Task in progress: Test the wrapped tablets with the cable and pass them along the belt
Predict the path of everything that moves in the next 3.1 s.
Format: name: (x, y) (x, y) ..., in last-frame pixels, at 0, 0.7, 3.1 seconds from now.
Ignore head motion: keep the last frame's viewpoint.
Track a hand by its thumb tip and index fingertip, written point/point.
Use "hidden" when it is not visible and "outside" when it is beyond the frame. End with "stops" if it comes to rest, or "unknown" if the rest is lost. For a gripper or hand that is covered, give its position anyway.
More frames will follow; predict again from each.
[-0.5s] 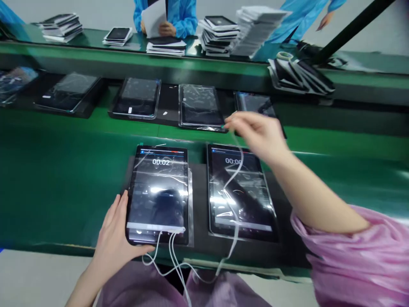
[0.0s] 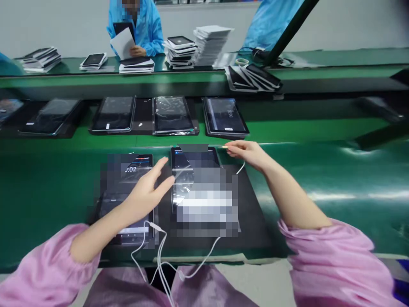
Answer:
left hand: (172, 177)/(166, 158) (185, 158)/(176, 147) (159, 300)/(183, 293)
right hand: (225, 148)/(226, 149) (224, 146)/(221, 146) (228, 253)/(222, 234)

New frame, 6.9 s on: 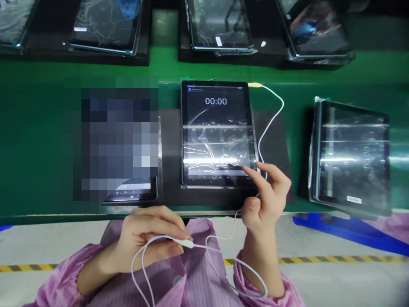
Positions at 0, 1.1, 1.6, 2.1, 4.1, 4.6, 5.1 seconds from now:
white earphone cable with yellow plug: (236, 215) (241, 215) (241, 204) (250, 206) (219, 116) (228, 145) (237, 176)
plastic-wrapped black tablet: (121, 149) (121, 149) (121, 149) (117, 161) outside outside outside
plastic-wrapped black tablet: (219, 134) (219, 134) (219, 134) (223, 141) outside outside outside
black foam tray: (174, 158) (174, 158) (174, 158) (175, 165) outside outside outside
wrapped tablet with white label: (351, 158) (351, 158) (351, 158) (351, 158) (351, 158) (339, 144) (329, 133)
left hand: (185, 251)/(195, 239) (169, 249)/(188, 242) (45, 216)/(55, 209) (47, 146)/(69, 153) unknown
right hand: (251, 200)/(246, 164) (281, 137)/(265, 129) (243, 84)/(233, 88) (243, 81)/(235, 90) outside unknown

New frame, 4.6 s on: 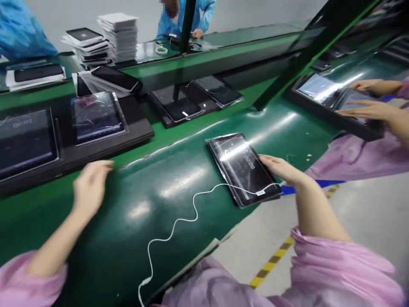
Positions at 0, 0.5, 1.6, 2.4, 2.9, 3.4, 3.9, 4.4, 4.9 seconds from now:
white earphone cable with yellow plug: (160, 211) (188, 242) hidden (160, 294) (151, 290) (142, 298) (116, 242) (109, 242) outside
wrapped tablet with white label: (176, 259) (200, 211) (120, 272) (109, 269) (96, 279) (87, 288) (73, 302) (63, 296) (73, 293)
left hand: (139, 162)/(139, 160) (167, 194)/(167, 183) outside (49, 255)/(48, 234) (33, 265)/(41, 244) (17, 274)/(30, 252) outside/(17, 263) outside/(10, 274) outside/(8, 290)

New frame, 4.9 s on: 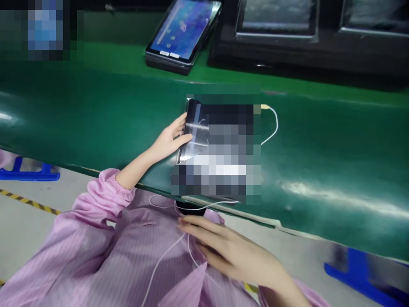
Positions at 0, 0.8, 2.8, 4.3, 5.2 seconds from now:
white earphone cable with yellow plug: (214, 204) (219, 207) (203, 204) (224, 177) (256, 150)
right hand: (203, 241)/(176, 224) (213, 237)/(199, 233) (219, 258)/(215, 231) (252, 187)/(241, 191) (256, 113)/(252, 117)

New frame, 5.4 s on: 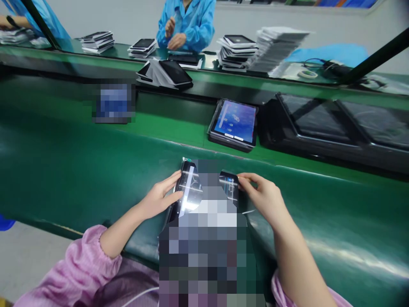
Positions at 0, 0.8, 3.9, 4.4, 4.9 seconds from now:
white earphone cable with yellow plug: (245, 213) (225, 254) (224, 217) (241, 260) outside
wrapped tablet with white label: (203, 211) (202, 222) (225, 128) stops
wrapped tablet with two white labels: (235, 122) (235, 122) (302, 129) (291, 186) (278, 256)
wrapped tablet with white label: (114, 102) (114, 102) (136, 120) (115, 213) (129, 204)
left hand: (182, 193)/(181, 172) (172, 274)/(166, 215) (118, 124)/(119, 129) (97, 268)/(91, 275) (160, 173)/(159, 163)
right hand: (237, 178)/(234, 178) (233, 178)/(229, 176) (310, 127)/(298, 132) unknown

